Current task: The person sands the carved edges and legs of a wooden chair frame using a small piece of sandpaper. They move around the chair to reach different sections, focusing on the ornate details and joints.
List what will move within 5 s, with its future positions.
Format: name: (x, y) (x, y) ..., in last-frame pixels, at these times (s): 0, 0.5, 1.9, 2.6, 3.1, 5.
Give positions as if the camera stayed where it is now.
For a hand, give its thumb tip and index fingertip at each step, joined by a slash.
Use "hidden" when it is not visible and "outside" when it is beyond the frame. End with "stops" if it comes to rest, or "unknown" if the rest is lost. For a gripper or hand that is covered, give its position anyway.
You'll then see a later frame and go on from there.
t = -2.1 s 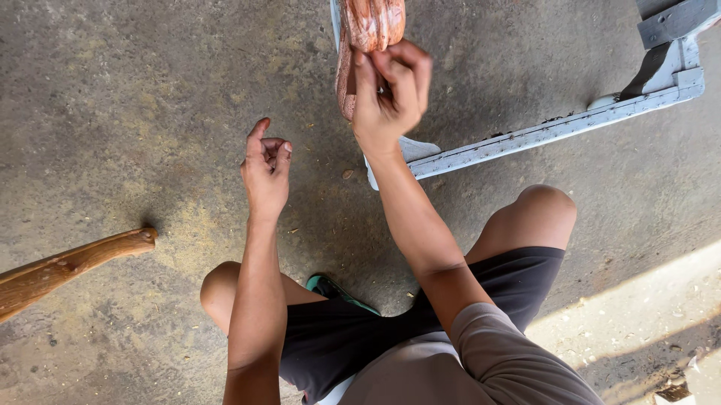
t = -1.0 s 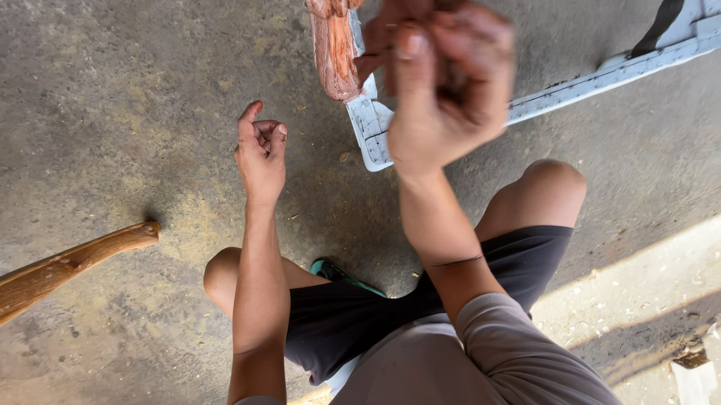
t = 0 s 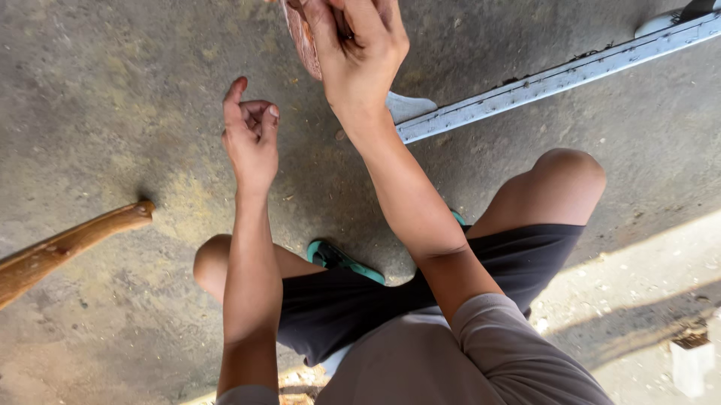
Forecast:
small reddish-brown piece of sandpaper: (341, 20) (347, 21) (334, 82) (312, 84) (317, 65) (337, 67)
left hand: (269, 104)/(238, 74) (261, 107)/(229, 78) (257, 103)/(222, 75) (253, 104)/(217, 77) (249, 111)/(209, 85) (240, 112)/(199, 86)
right hand: outside outside/(338, 3) (330, 95)/(336, 87) (322, 57)/(334, 61) (334, 42)/(346, 50) (341, 72)/(344, 71)

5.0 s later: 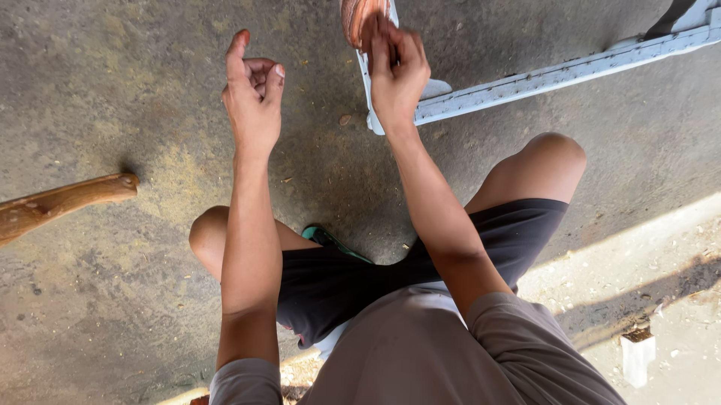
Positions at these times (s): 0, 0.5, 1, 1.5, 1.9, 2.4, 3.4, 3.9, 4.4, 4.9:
small reddish-brown piece of sandpaper: (377, 32) (366, 24) (335, 85) (342, 71) (322, 86) (300, 54) outside (341, 9) (357, 57) (350, 45)
left hand: (276, 67)/(242, 33) (279, 65)/(246, 30) (306, 76)/(305, 56) (314, 61)/(316, 58) (303, 62)/(307, 58) (290, 57)/(292, 53) (361, 19)/outside (357, 21)/outside (359, 69)/(349, 47) (369, 44)/(356, 31)
right hand: (381, 37)/(383, 37) (380, 25)/(385, 17) (358, 81)/(360, 72) (363, 74)/(373, 61) (339, 92)/(344, 80) (392, 82)/(396, 65) (512, 72)/(506, 66) (504, 61)/(500, 60) stops

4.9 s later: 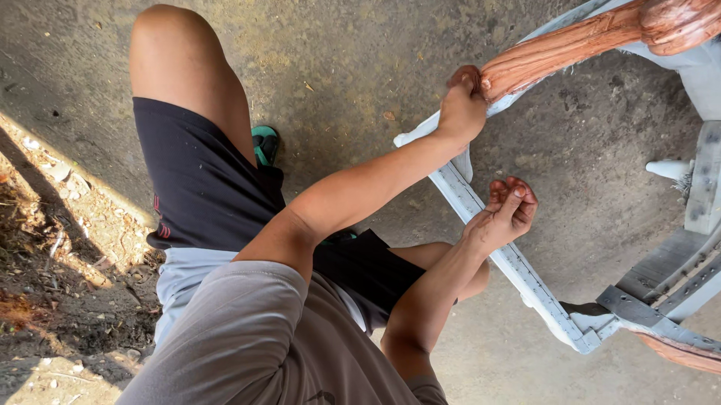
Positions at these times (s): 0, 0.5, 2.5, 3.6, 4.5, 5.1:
small reddish-brown piece of sandpaper: (465, 79) (462, 45) hidden (627, 75) outside (681, 61)
left hand: (474, 94)/(477, 79) (459, 62)/(469, 37) (429, 76)/(442, 54) (446, 75)/(459, 50) outside outside

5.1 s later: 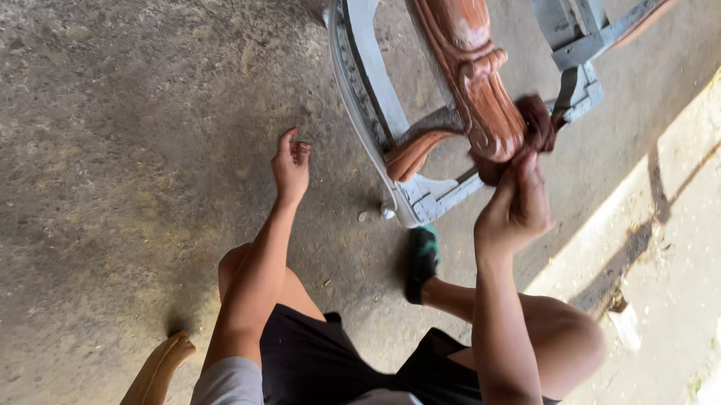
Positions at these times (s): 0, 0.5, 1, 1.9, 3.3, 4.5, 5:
small reddish-brown piece of sandpaper: (532, 129) (390, 168) (411, 154) (463, 118) (475, 119) hidden hidden
left hand: (307, 147)/(300, 132) (387, 173)/(384, 152) unknown
right hand: (511, 176)/(518, 162) (407, 189)/(406, 163) (499, 252)/(496, 221) (529, 325)/(530, 297) (519, 296)/(509, 283) unknown

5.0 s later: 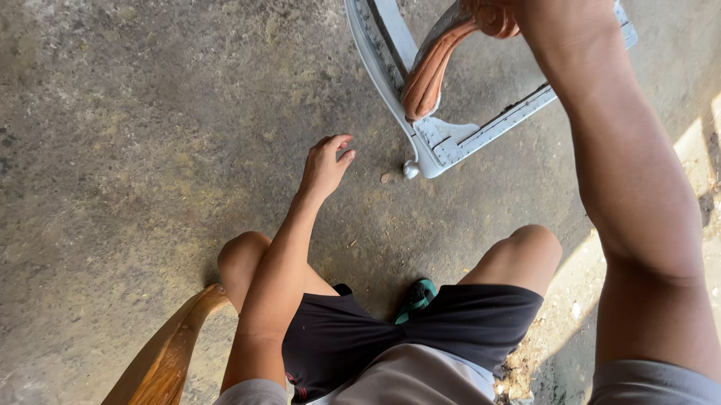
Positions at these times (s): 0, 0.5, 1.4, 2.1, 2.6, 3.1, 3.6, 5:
small reddish-brown piece of sandpaper: hidden hidden (463, 55) (439, 56) (426, 78) (389, 134) hidden (396, 110)
left hand: (351, 154)/(347, 138) (353, 151)/(353, 133) (357, 157)/(354, 134) (359, 155)/(351, 131) (360, 155)/(351, 130) (384, 141)/(381, 121) (435, 55)/(431, 45) (400, 111)/(401, 106)

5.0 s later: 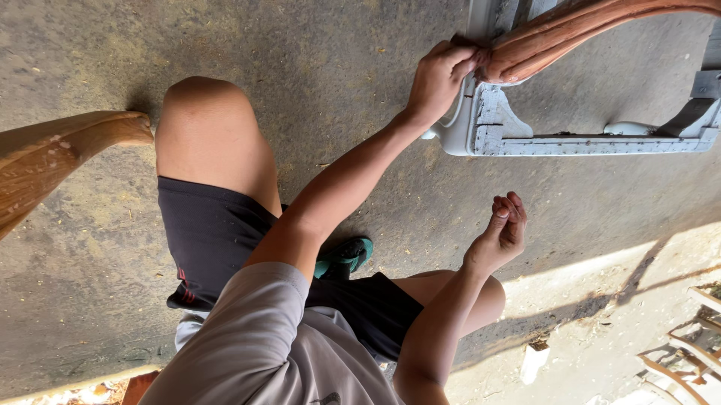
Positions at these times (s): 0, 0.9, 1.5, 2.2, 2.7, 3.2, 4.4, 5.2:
small reddish-brown piece of sandpaper: (473, 53) (471, 50) (473, 67) (549, 5) (464, 69) (474, 125) (513, 78) (640, 56)
left hand: (477, 58)/(482, 52) (472, 64)/(475, 55) (472, 69)/(478, 63) (528, 48)/(537, 29) (483, 95)/(483, 92) (474, 128)/(476, 120) (439, 58)/(446, 38) (415, 52)/(415, 18)
right hand: (507, 210)/(502, 200) (500, 203)/(500, 194) (495, 198)/(493, 191) (491, 194)/(489, 185) (492, 198)/(489, 191) (487, 195)/(493, 184) (530, 78)/(558, 60) (633, 48)/(672, 63)

